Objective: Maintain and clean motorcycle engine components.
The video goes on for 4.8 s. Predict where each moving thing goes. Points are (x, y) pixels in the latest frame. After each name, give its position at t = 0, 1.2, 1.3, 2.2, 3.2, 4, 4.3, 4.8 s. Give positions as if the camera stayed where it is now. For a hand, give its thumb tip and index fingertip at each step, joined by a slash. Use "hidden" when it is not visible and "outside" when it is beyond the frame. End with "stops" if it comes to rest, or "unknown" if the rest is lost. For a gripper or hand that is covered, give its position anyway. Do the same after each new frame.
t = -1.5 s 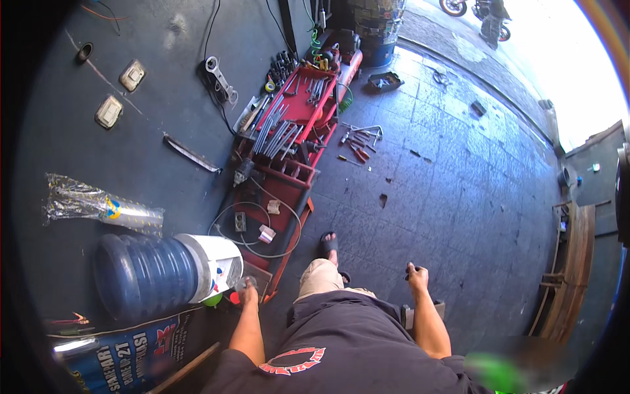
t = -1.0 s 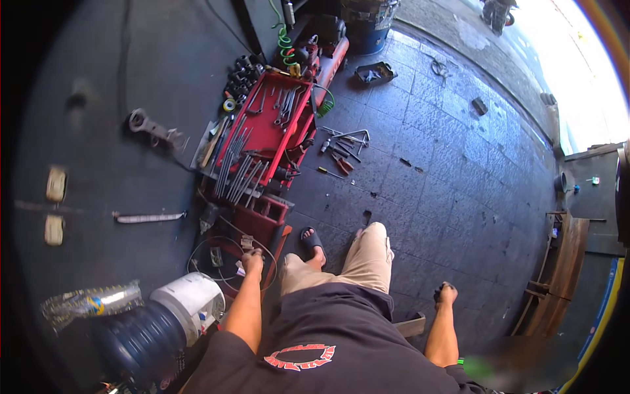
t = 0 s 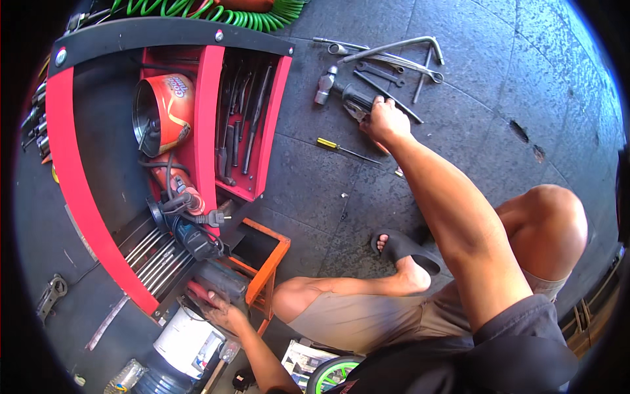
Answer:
ball-peen hammer with dark handle: (345, 93) (239, 161) (238, 148) (239, 197) (239, 197) (264, 185) (260, 184) (254, 183)
L-shaped socket wrench: (394, 45) (394, 45) (394, 45) (394, 45) hidden (291, 160) (256, 167) (256, 157)
left hand: (210, 292)/(195, 298) (200, 287)/(209, 289) (197, 287)/(203, 288) (198, 296)/(194, 295) (367, 259)/(353, 235) (245, 174)/(254, 175) (236, 184)/(245, 184) (224, 189)/(232, 188)
right hand: (371, 117)/(380, 102) (245, 177)/(259, 171) (245, 169)/(259, 163) (273, 152)/(289, 152) (354, 245)/(369, 237) (321, 135)/(326, 134) (276, 144)/(281, 143) (254, 144)/(260, 140)

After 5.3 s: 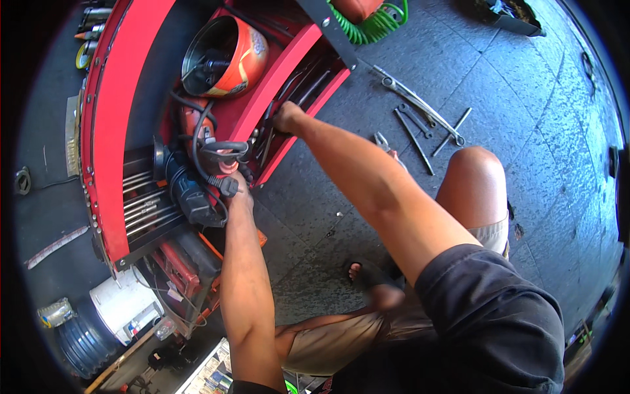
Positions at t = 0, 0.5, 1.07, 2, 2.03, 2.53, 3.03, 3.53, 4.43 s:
ball-peen hammer with dark handle: (246, 171) (241, 174) (241, 187) (241, 187) (241, 187) (241, 187) (241, 187) (241, 187) hidden
straight dark metal rod: (413, 141) (413, 141) (381, 134) (275, 134) (289, 141) (255, 129) hidden hidden hidden
small dark wrench: (415, 120) (415, 120) (415, 120) (415, 120) (415, 120) (415, 120) (391, 120) (418, 129) (361, 128)
left hand: (229, 158)/(238, 161) (248, 187)/(246, 201) (179, 300)/(184, 293) (187, 302)/(192, 292) (180, 302)/(183, 292) (177, 260)/(168, 260) (177, 263)/(167, 263) (179, 262)/(164, 263) (186, 257)/(174, 260)
right hand: (268, 124)/(277, 124) (282, 173)/(285, 172) (386, 154)/(405, 145) (367, 160)/(369, 156) (362, 162)/(363, 160) (272, 145)/(279, 151) (405, 124)/(406, 121) (415, 128)/(421, 124) (410, 90)/(409, 94)

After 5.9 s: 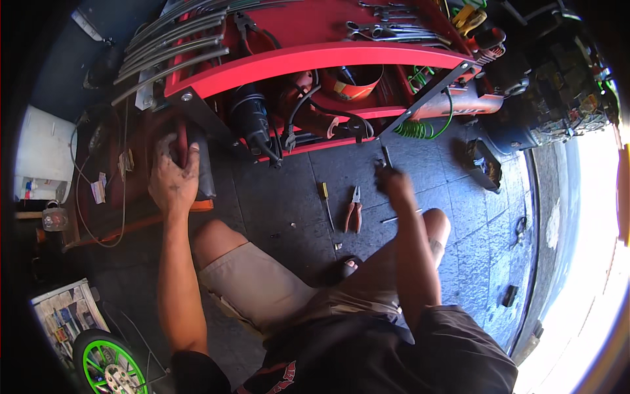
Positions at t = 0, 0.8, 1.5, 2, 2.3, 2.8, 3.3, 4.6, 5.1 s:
long offset ring spanner: (384, 191) (384, 191) (384, 191) (384, 191) (380, 189) (369, 192) (338, 196) (376, 29) (388, 11)
orange-handled pliers: (354, 209) (345, 180) (287, 15) (273, 28) stops
left hand: (194, 147)/(174, 138) (188, 153)/(166, 144) (192, 152)/(172, 144) (182, 155)/(162, 147) (177, 156)/(157, 147) (182, 155)/(163, 144) (186, 155)/(166, 146) (187, 156)/(170, 147) (188, 155)/(172, 146)
right hand: (378, 171)/(380, 173) (342, 184)/(339, 187) (294, 42)/(293, 30) (402, 119)/(397, 121) (386, 204)/(391, 201) (368, 208)/(373, 205) (334, 210)/(332, 216) (397, 44)/(397, 39) (394, 29)/(400, 23)

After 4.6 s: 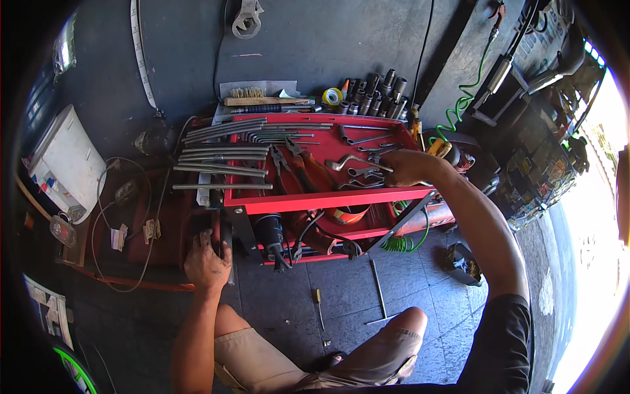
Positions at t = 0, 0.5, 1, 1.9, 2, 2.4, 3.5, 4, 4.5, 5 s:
long offset ring spanner: (376, 166) (386, 152) (374, 151) (376, 182) (376, 182) (373, 184) hidden hidden (368, 180) (368, 180)
yellow-handled screwdriver: (319, 305) (319, 305) (319, 305) (319, 305) (319, 305) (319, 305) (319, 305) (321, 303) (321, 291) (472, 159)
right hand: (390, 181)/(390, 175) (388, 169)/(393, 163) (378, 160)/(374, 154) (391, 182)/(381, 176) (392, 182)/(382, 177) (392, 183)/(383, 179) (319, 172)/(334, 169) (315, 301)/(320, 300) (319, 293)/(326, 293) (482, 159)/(484, 157)

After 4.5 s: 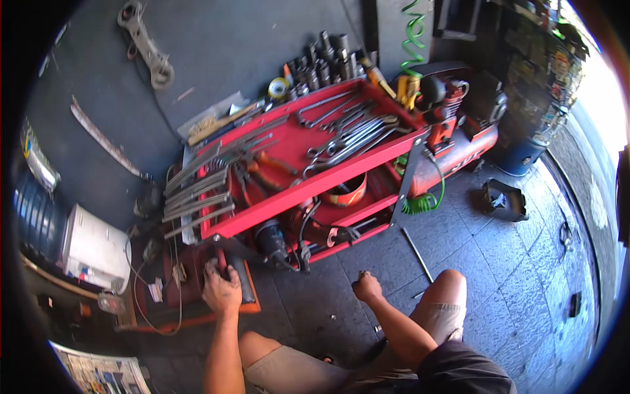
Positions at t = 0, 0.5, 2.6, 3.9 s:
yellow-handled screwdriver: (362, 276) (460, 84) hidden hidden
T-handle socket wrench: (421, 261) (421, 261) (302, 106) (210, 193)
left hand: (229, 267)/(216, 261) (233, 263)/(219, 256) (240, 260)/(224, 256) (241, 257)/(228, 258)
right hand: (356, 281)/(365, 278) (462, 79)/(466, 77) (389, 29)/(399, 25) (207, 202)/(214, 190)

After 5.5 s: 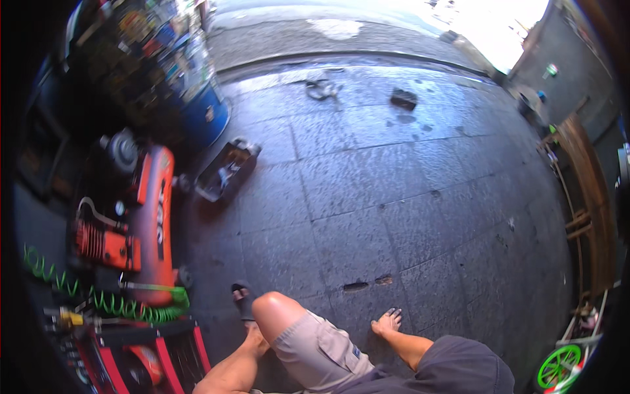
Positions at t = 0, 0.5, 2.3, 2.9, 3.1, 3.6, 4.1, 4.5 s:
black plastic parts tray: (227, 170) (227, 170) (210, 176) (226, 179) (226, 179) (226, 179) (226, 176) (225, 172)
dark rectangular block: (403, 98) (403, 98) (371, 120) (330, 146) (287, 194) (291, 386) outside outside
small dark chunk: hidden hidden hidden (272, 268) (339, 391) (339, 391) hidden hidden
left hand: outside (220, 304)/(206, 304) (233, 191)/(225, 190) (264, 246)/(260, 251) (269, 242)/(268, 246) outside/(306, 392) (208, 359)/(212, 356) (185, 249)/(175, 254)
right hand: (365, 322)/(388, 307) (368, 279)/(378, 275) (375, 129)/(375, 117) (347, 152)/(325, 137) (310, 179)/(274, 185) (260, 256)/(236, 261) (228, 245)/(214, 240) (210, 219)/(202, 216)

